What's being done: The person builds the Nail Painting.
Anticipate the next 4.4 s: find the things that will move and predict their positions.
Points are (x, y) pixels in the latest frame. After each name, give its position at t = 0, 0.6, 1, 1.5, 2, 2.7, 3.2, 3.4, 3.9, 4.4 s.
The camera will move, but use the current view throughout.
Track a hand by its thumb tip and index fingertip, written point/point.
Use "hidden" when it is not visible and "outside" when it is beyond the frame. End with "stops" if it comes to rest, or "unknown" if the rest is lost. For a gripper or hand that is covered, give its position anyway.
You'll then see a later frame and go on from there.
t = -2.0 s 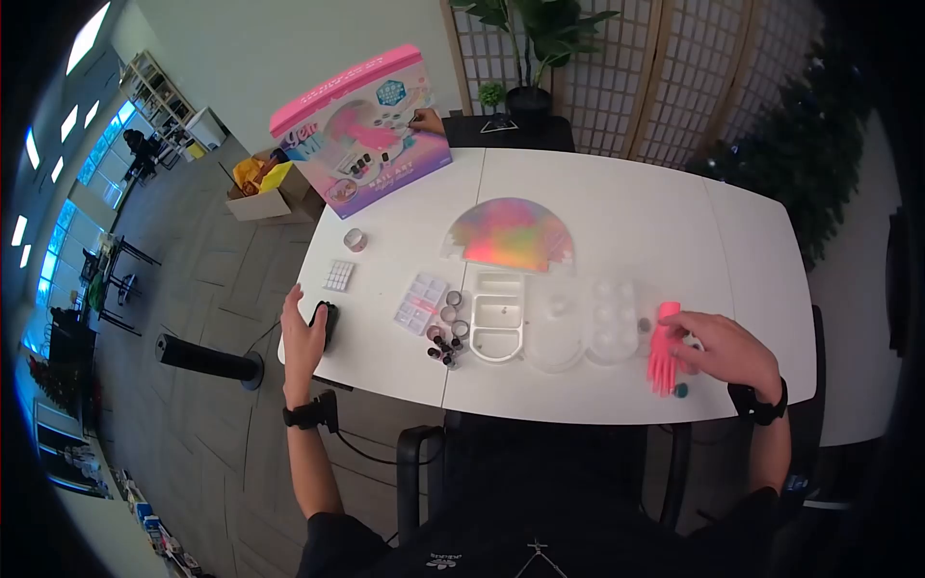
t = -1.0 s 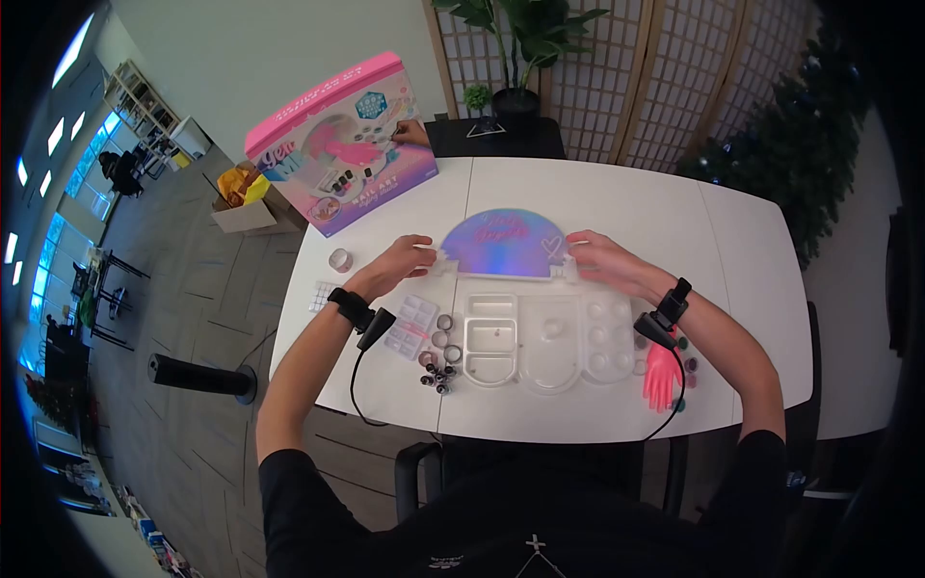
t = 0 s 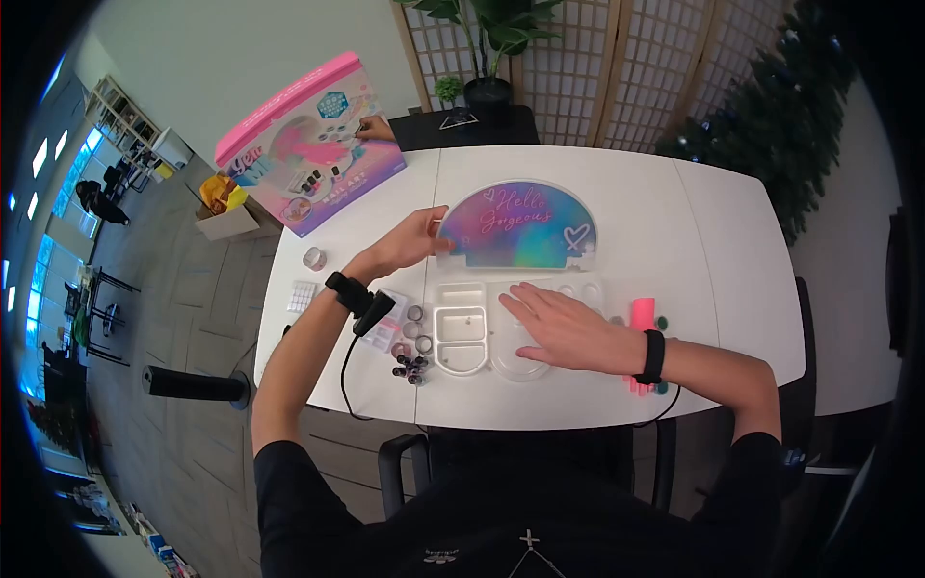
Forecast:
holographic semicircular backdrop panel: (516, 227) (518, 249) (521, 260) (533, 260) (538, 262) (519, 258) stops
purple glitter pot: (673, 345) (673, 345) (673, 345) (673, 345) (673, 345) (673, 345) (673, 345) (673, 345) (674, 342) (599, 307)
left hand: (453, 247)/(463, 231) (453, 271)/(468, 257) (443, 282)/(480, 262) (536, 231)/(537, 244) (537, 247)/(538, 254) (519, 406)/(539, 393) (551, 411)/(569, 401) (556, 414)/(573, 404) (557, 413)/(573, 404) (565, 391)/(591, 369)
right hand: (523, 350)/(511, 300) (526, 350)/(511, 306) (525, 351)/(509, 306) (526, 350)/(507, 305) (523, 350)/(504, 304) (688, 351)/(686, 339) (678, 380)/(681, 365) (683, 366)/(688, 352) (674, 346)/(681, 344) (609, 319)/(607, 299)

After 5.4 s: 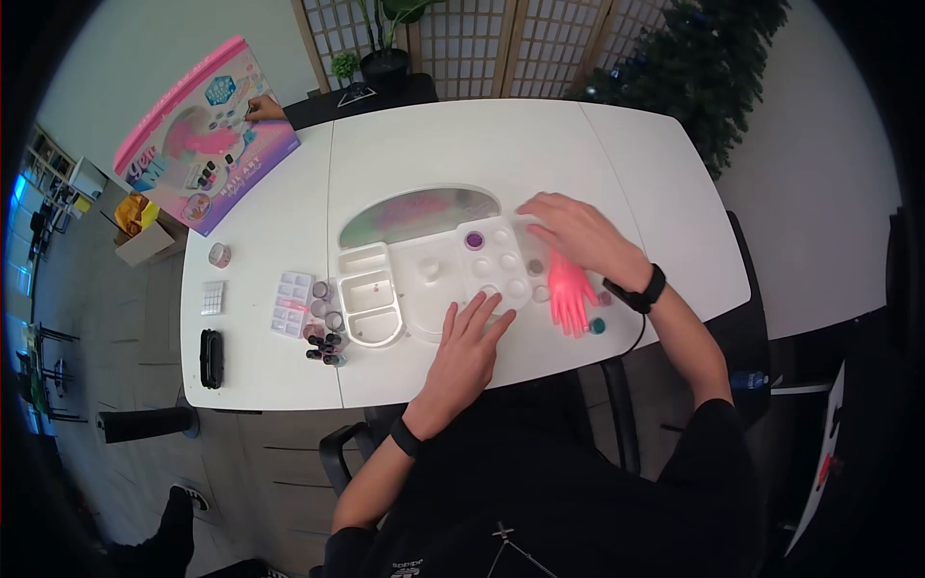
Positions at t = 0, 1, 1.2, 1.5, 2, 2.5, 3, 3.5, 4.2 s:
green glitter pot: hidden (570, 237) (521, 237) (500, 235) stops
pink glitter pot: (606, 298) (606, 298) (606, 298) (606, 298) (606, 298) (600, 283) (490, 267) (482, 268) (481, 268)
right hand: (533, 228)/(528, 216) (577, 248)/(576, 234) (533, 247)/(529, 233) (508, 243)/(506, 232) (597, 280)/(595, 262) (601, 287)/(606, 278) (497, 274)/(492, 263) (491, 275)/(478, 263) (485, 275)/(470, 259)

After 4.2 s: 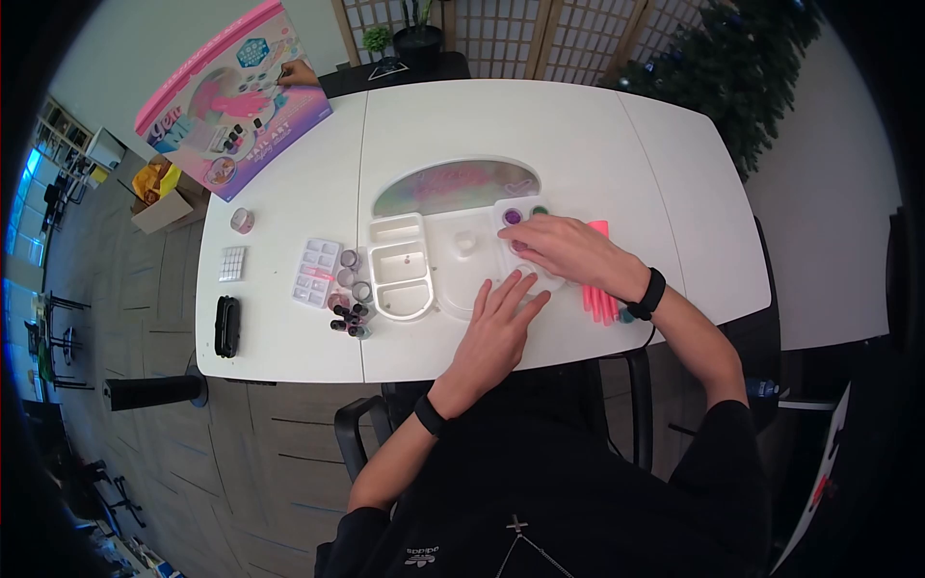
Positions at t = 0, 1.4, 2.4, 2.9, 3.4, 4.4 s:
teal glitter pot: (626, 315) (613, 275) (546, 241) stops
silver glitter pot: (572, 250) (572, 250) (569, 247) (529, 272) stops
white glitter pot: (574, 277) (574, 277) (574, 277) (574, 275) (574, 273) (557, 265)
left hand: (514, 327)/(543, 294) (517, 323)/(546, 295) (516, 324)/(541, 294) (512, 313)/(516, 269) (512, 313)/(535, 276) (500, 320)/(532, 280)
right hand: (523, 253)/(508, 236) (623, 286)/(621, 268) (573, 258)/(568, 246) (535, 286)/(527, 264) (579, 281)/(575, 258) (570, 277)/(564, 256)

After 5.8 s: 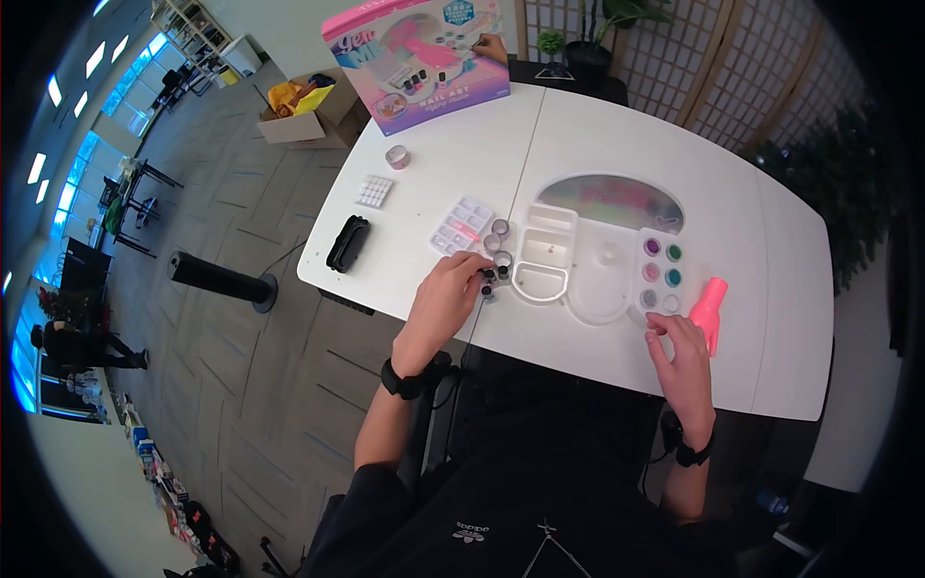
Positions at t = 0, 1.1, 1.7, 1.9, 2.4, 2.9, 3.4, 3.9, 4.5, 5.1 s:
lavender nail polish bottle: (488, 275) (532, 271) stops
left hand: (477, 277)/(486, 264) (531, 263)/(533, 250) (517, 275)/(545, 260) (500, 265)/(524, 245) (539, 282)/(542, 267) (533, 282)/(544, 264) (545, 346)/(556, 324) (549, 331)/(550, 321) (552, 328)/(555, 311) (481, 306)/(481, 285)
right hand: (649, 337)/(653, 319) (632, 355)/(631, 340) (628, 359)/(626, 345) (627, 361)/(625, 347) (619, 364)/(617, 350) (621, 368)/(620, 356) (599, 376)/(596, 363) (599, 378)/(597, 365) (595, 379)/(593, 366) (592, 374)/(589, 361)

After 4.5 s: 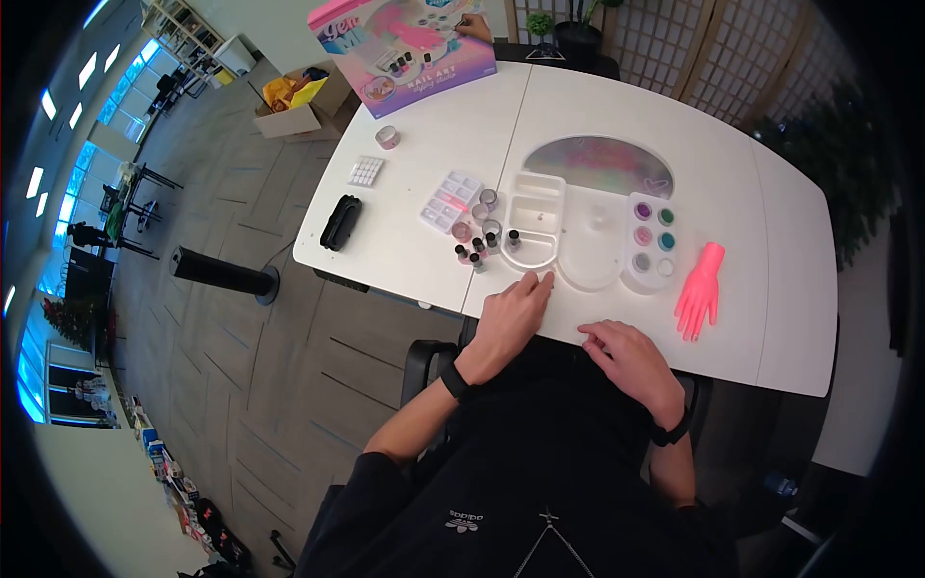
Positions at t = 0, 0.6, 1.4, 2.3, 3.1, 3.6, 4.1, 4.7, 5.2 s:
pink nail polish bottle: (478, 246) (478, 246) (477, 246) (520, 263) (546, 244) (538, 236) stops
bright pink nail polish bottle: (461, 253) (462, 252) (462, 252) (508, 286) (570, 296) (596, 286) (573, 298) (559, 301) (559, 302)
left hand: (544, 296)/(547, 278) (469, 273)/(468, 251) (468, 255)/(472, 235) (503, 262)/(507, 247) (539, 245)/(531, 227) (534, 244)/(529, 229) (528, 249)/(526, 229) (486, 266)/(480, 241) (490, 248)/(489, 231)
right hand: (589, 345)/(587, 332) (585, 339)/(582, 326) (587, 339)/(583, 328) (549, 326)/(562, 287) (584, 303)/(563, 289) (595, 296)/(583, 282) (571, 313)/(567, 292) (565, 317)/(561, 288) (583, 312)/(586, 281)

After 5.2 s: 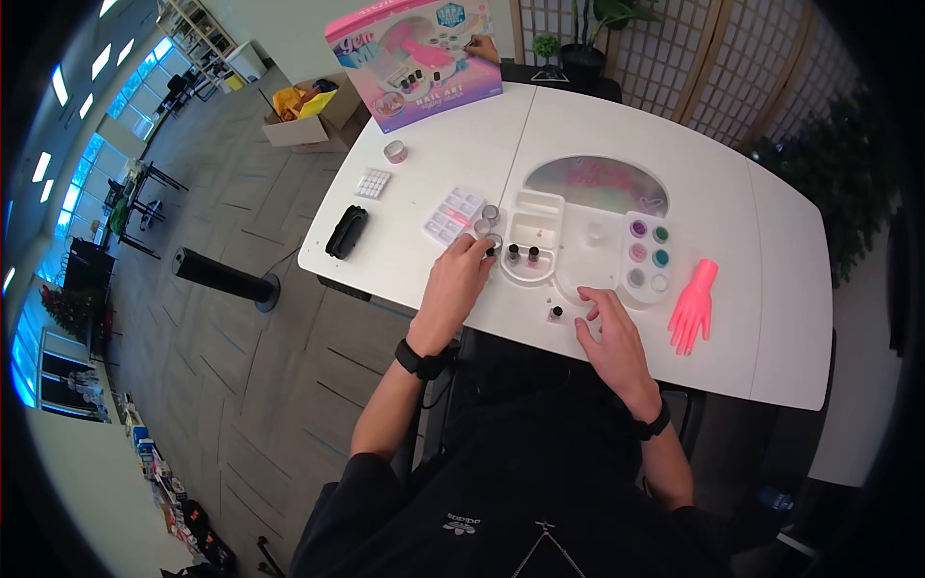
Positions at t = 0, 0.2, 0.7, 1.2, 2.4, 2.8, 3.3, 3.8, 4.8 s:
pale glitter nail polish bottle: (490, 253) (484, 258) (547, 274) (541, 245) (545, 259) stops
teal nail polish bottle: (483, 276) (485, 277) (546, 302) (616, 303) (623, 326) (637, 324) stops
clear jar of bluish decorations: (493, 241) (493, 241) (493, 241) (493, 241) (493, 241) (493, 241) (493, 241) (493, 241) (550, 311)
left hand: (490, 261)/(490, 244) (487, 265)/(486, 250) (549, 282)/(543, 264) (543, 253)/(535, 240) (611, 324)/(610, 306) (630, 327)/(630, 317) (630, 329)/(641, 308) (465, 251)/(469, 240) (554, 323)/(536, 324)
right hand: (578, 324)/(582, 293) (578, 321)/(584, 294) (541, 317)/(559, 295) (613, 314)/(613, 302) (607, 332)/(623, 323) (618, 332)/(635, 322) (621, 329)/(638, 317) (637, 348)/(655, 334) (561, 339)/(560, 317)

